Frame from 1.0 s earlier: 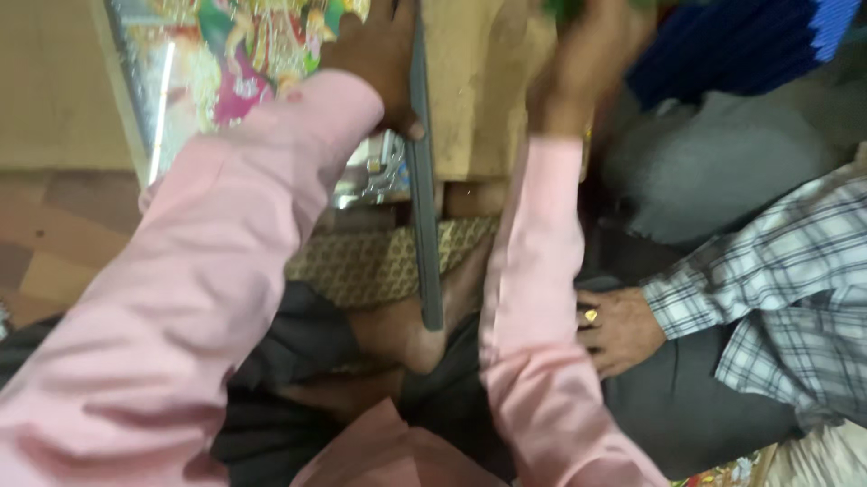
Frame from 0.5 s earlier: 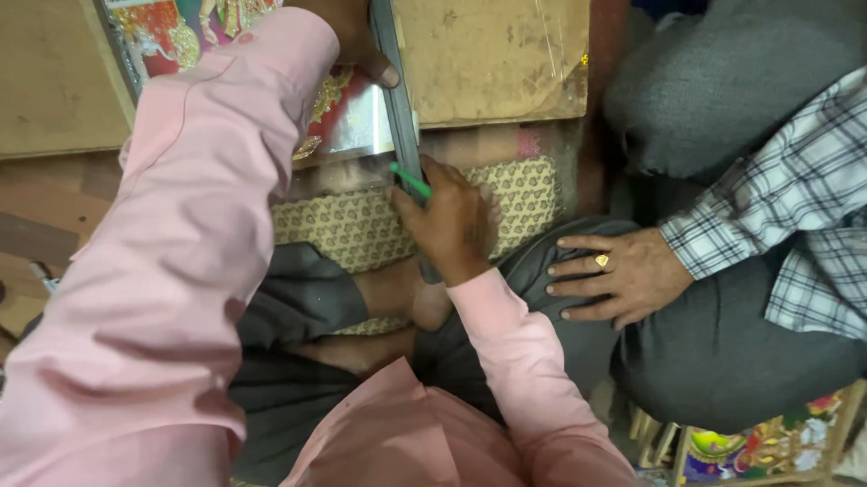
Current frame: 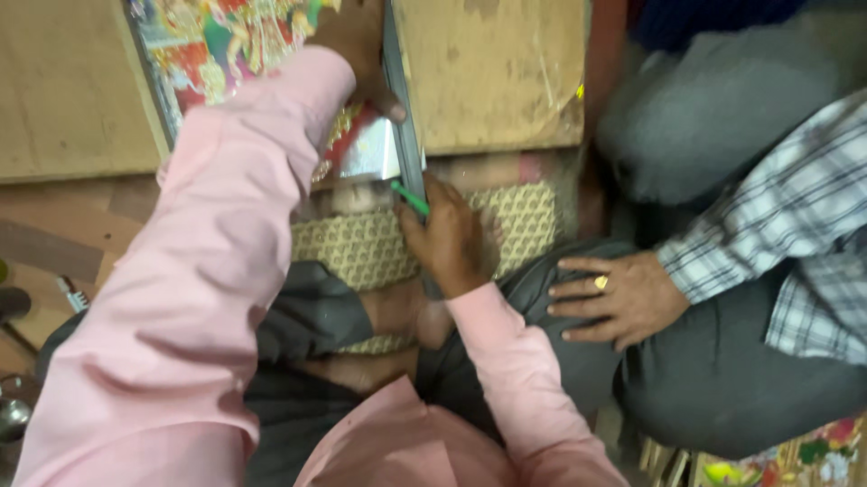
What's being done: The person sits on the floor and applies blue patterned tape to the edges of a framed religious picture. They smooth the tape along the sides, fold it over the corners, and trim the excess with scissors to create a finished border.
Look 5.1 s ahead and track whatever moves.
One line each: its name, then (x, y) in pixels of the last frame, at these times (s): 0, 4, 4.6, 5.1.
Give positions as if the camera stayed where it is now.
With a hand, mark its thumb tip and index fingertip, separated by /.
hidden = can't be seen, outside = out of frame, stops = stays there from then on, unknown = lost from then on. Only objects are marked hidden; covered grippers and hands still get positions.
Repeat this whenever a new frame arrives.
framed religious picture: (244, 47) (244, 47) (244, 47) (262, 64)
long grey straightedge: (404, 135) (373, 127) (373, 173) (388, 119)
green glass cutter: (410, 199) hidden (412, 226) (422, 246)
left hand: (394, 116)/outside (358, 93)/outside (362, 137)/outside (266, 251)/(199, 173)

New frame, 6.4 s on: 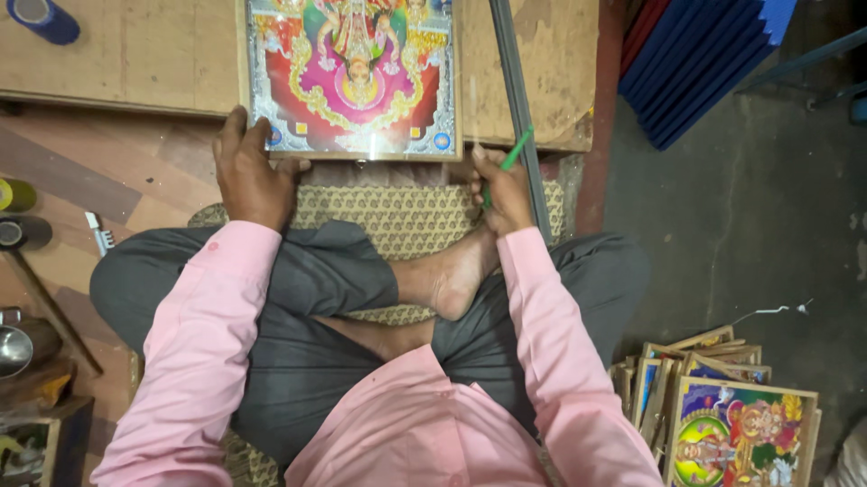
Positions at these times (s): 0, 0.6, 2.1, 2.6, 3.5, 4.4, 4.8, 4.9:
framed religious picture: (352, 61) (353, 80) (357, 69) (352, 65) (349, 35) (354, 59) stops
long grey straightedge: (519, 108) (510, 85) (540, 98) stops
green glass cutter: (509, 160) (531, 143) (483, 134) (373, 224) (386, 210) stops
blue patterned tape roll: (45, 18) (45, 18) (45, 18) (45, 18) (45, 18) (72, 17) (162, 33) (244, 74)
left hand: (302, 166)/(266, 123) (290, 164)/(256, 126) (295, 166)/(276, 141) (289, 159)/(257, 115) (298, 160)/(260, 126) (52, 14)/outside (135, 26)/outside (237, 100)/(210, 72)
right hand: (476, 148)/(476, 160) (504, 155)/(527, 142) (458, 146)/(476, 123) (384, 232)/(385, 201) (459, 133)/(475, 114) (529, 114)/(543, 105) (459, 160)/(466, 139) (425, 168)/(435, 142)

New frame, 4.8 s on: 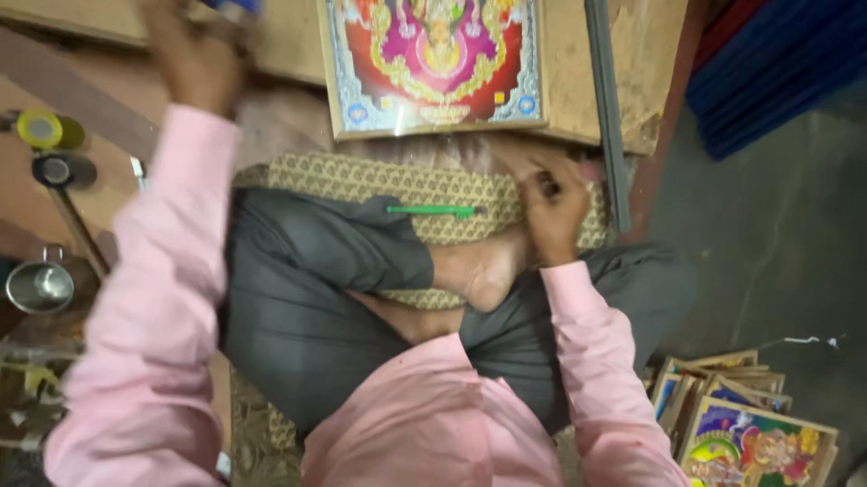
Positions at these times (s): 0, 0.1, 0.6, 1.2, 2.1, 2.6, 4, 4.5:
blue patterned tape roll: (234, 7) (313, 63) (387, 152) (410, 181) (429, 189) (315, 151) (322, 137) (311, 119)
left hand: (219, 4)/outside (312, 91)/(290, 60) (380, 175)/(375, 159) (398, 198)/(400, 181) (433, 212)/(426, 196) (341, 156)/(308, 146) (353, 146)/(333, 123) (342, 115)/(328, 111)
right hand: (526, 176)/(535, 154) (490, 179)/(504, 154) (453, 196)/(451, 156) (456, 198)/(445, 160) (442, 190)/(445, 186) (547, 129)/(552, 132) (558, 112)/(553, 121) (548, 105)/(552, 100)

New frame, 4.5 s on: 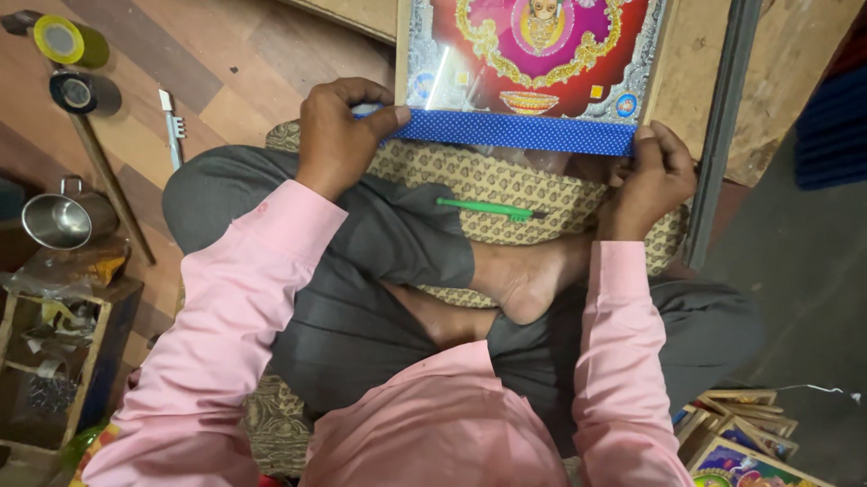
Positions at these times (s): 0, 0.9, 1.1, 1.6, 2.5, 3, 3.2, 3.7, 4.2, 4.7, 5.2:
framed religious picture: (531, 57) (531, 57) (531, 57) (531, 57) (531, 57) (536, 16) (537, 18) (526, 58) (526, 62) (527, 68) (524, 69)
blue patterned tape roll: (366, 115) (369, 141) (369, 142) (363, 141) (374, 142) hidden hidden hidden hidden hidden (357, 124)
left hand: (402, 113)/(386, 102) (398, 125)/(386, 125) (394, 126)/(384, 126) (393, 129)/(384, 127) (395, 125)/(389, 106) (425, 135)/(418, 79) (423, 131)/(417, 77) (429, 134)/(414, 80) (436, 125)/(438, 57) (480, 138)/(439, 64) (504, 140)/(436, 52)
right hand: (646, 133)/(651, 127) (646, 141)/(648, 138) (644, 138)/(647, 132) (612, 150)/(643, 131) (576, 163)/(627, 134) (600, 141)/(628, 128) (600, 142)/(630, 130) (593, 155)/(634, 130) (594, 150)/(632, 127) (562, 148)/(636, 125) (539, 145)/(634, 121)

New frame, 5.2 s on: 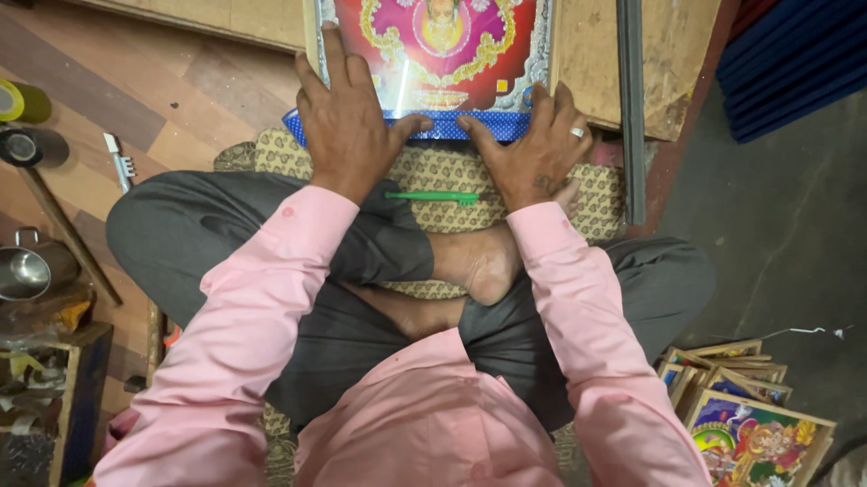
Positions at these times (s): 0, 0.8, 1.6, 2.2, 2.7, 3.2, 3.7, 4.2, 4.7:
left hand: (426, 121)/(346, 50) (414, 125)/(349, 56) (415, 128)/(345, 55) (424, 127)/(341, 48) (431, 131)/(349, 59) (408, 132)/(353, 61) (359, 136)/(349, 70) (387, 111)/(378, 89) (404, 125)/(387, 79)
right hand: (459, 122)/(538, 86) (448, 139)/(439, 134) (458, 158)/(456, 155) (492, 128)/(538, 90) (485, 136)/(542, 92) (522, 130)/(545, 90) (560, 131)/(547, 98) (477, 161)/(481, 151) (442, 132)/(443, 126)

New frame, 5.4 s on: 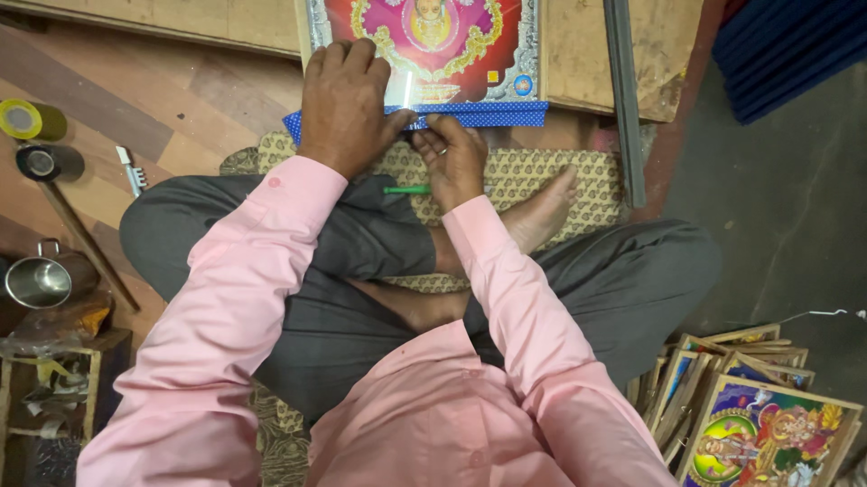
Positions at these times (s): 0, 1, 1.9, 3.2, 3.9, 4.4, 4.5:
framed religious picture: (424, 51) (424, 53) (427, 53) (462, 9) (571, 114) (518, 71) (493, 114)
blue patterned tape roll: (293, 127) (293, 127) hidden (361, 185) (751, 306) outside hidden
left hand: (404, 117)/(383, 72) (424, 116)/(382, 69) (380, 125)/(359, 80) (373, 116)/(373, 120) (350, 43)/(293, 9) (430, 191)/(433, 186) (430, 202)/(426, 189)
right hand: (437, 117)/(440, 114) (521, 105)/(573, 76) (535, 115)/(537, 80) (482, 108)/(477, 102) (804, 248)/(811, 138) unknown

